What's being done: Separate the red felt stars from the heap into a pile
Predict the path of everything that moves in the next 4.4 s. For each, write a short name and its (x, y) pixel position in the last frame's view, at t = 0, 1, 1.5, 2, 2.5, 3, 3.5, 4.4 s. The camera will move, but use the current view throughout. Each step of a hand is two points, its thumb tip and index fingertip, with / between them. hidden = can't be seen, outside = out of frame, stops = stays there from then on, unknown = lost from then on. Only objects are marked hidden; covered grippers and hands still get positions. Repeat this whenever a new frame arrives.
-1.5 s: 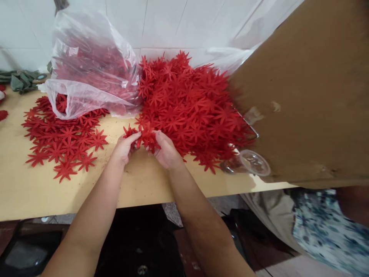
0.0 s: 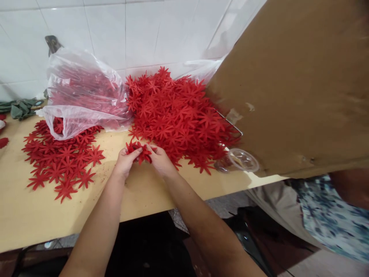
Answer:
stack of red felt stars: (135, 150) (130, 149) (136, 148) (129, 146) (132, 145) (131, 146) (131, 146) (134, 145)
red felt star: (145, 152) (168, 134) hidden hidden hidden hidden hidden hidden
left hand: (144, 149)/(140, 147) (135, 146)/(135, 145) (140, 146)/(138, 148) (136, 144)/(132, 143) (136, 142)/(135, 143) (136, 140)/(134, 143) (138, 143)/(134, 145) (140, 144)/(137, 148)
right hand: (144, 145)/(142, 152) (159, 130)/(160, 129) (163, 104)/(162, 102) (128, 147)/(129, 142) (136, 139)/(137, 141) (144, 133)/(146, 126) (154, 128)/(152, 129) (156, 130)/(152, 134)

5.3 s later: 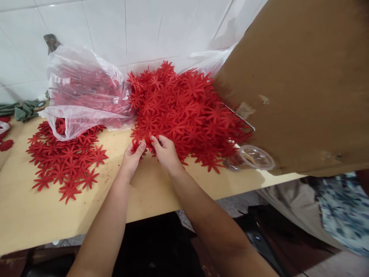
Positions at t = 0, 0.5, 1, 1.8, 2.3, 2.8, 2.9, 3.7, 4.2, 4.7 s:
stack of red felt stars: (142, 144) (142, 144) (137, 145) (138, 145) (132, 146) (136, 144) stops
left hand: (146, 143)/(145, 143) (146, 146)/(142, 143) (143, 145)/(138, 142) (143, 145)/(138, 139) (137, 141)/(133, 138) (142, 143)/(136, 137) (144, 144)/(138, 138) (142, 143)/(137, 140) (143, 143)/(138, 141) (144, 143)/(139, 143)
right hand: (150, 137)/(152, 145) (153, 137)/(153, 139) (143, 150)/(143, 144) (158, 131)/(161, 120) (139, 142)/(141, 143) (159, 123)/(160, 118) (157, 120)/(156, 115) (144, 139)/(147, 137) (141, 142)/(141, 142) (143, 140)/(145, 141)

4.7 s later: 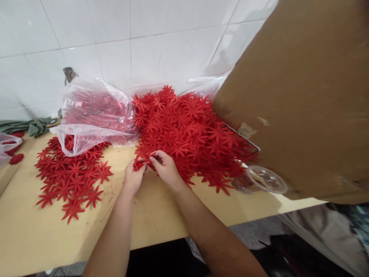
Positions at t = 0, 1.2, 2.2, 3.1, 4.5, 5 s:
right hand: (148, 158)/(149, 159) (177, 130)/(177, 132) (143, 163)/(142, 162) (171, 138)/(173, 137) (143, 165)/(146, 163) (153, 156)/(157, 164)

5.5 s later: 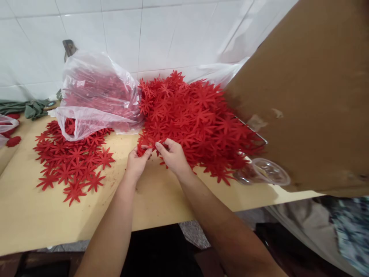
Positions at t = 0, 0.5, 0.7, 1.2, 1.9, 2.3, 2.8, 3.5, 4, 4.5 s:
stack of red felt stars: (145, 148) (146, 150) (142, 149) (147, 151) (137, 153) (137, 146) (144, 144) (146, 147) (137, 147) (147, 153)
left hand: (154, 148)/(150, 149) (157, 148)/(152, 148) (150, 146)/(145, 147) (160, 154)/(153, 149) (122, 141)/(147, 143) (127, 140)/(145, 139) (137, 142)/(145, 141) (148, 146)/(146, 145) (138, 142)/(135, 146) (155, 151)/(151, 148)
right hand: (155, 143)/(159, 149) (154, 144)/(154, 154) (150, 152)/(153, 158) (151, 149)/(152, 150) (135, 156)/(133, 149) (143, 153)/(138, 149) (153, 148)/(148, 146) (147, 154)/(146, 152) (152, 152)/(153, 156) (153, 151)/(153, 152)

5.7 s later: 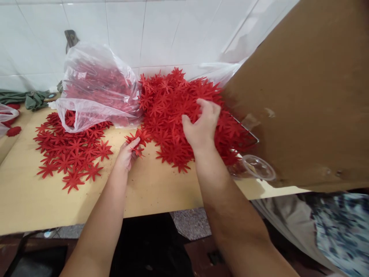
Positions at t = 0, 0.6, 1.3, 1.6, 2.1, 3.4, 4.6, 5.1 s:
stack of red felt stars: (137, 142) (137, 142) (140, 142) (141, 142) (142, 144) (140, 145) (138, 143) (177, 120)
left hand: (141, 139)/(139, 140) (140, 138)/(141, 137) (142, 137)/(139, 141) (142, 137)/(140, 141) (143, 138)/(143, 137) (133, 135)/(141, 139) (132, 136)/(144, 133) (138, 140)/(148, 139)
right hand: (179, 117)/(187, 109) (144, 138)/(146, 138) (161, 125)/(163, 118) (142, 141)/(141, 142) (153, 134)/(154, 141) (157, 133)/(166, 115) (136, 148)/(136, 141) (180, 108)/(179, 115)

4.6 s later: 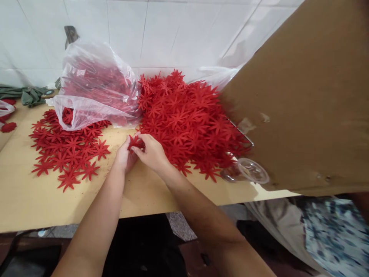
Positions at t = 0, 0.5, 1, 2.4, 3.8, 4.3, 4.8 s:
stack of red felt stars: (136, 143) (176, 121) (195, 99) hidden hidden hidden hidden
small bunch of red felt stars: (101, 149) (101, 149) (101, 149) (101, 149) (101, 149) (101, 152) (118, 135)
left hand: (130, 136)/(142, 133) (136, 140)/(146, 139) (137, 140)/(147, 142) (141, 143)/(142, 137) (143, 147)/(147, 144) unknown
right hand: (133, 148)/(133, 140) (179, 109)/(177, 115) (182, 101)/(187, 103) (179, 147)/(205, 123) (131, 144)/(135, 141) (96, 165)/(101, 153) (111, 140)/(113, 133)

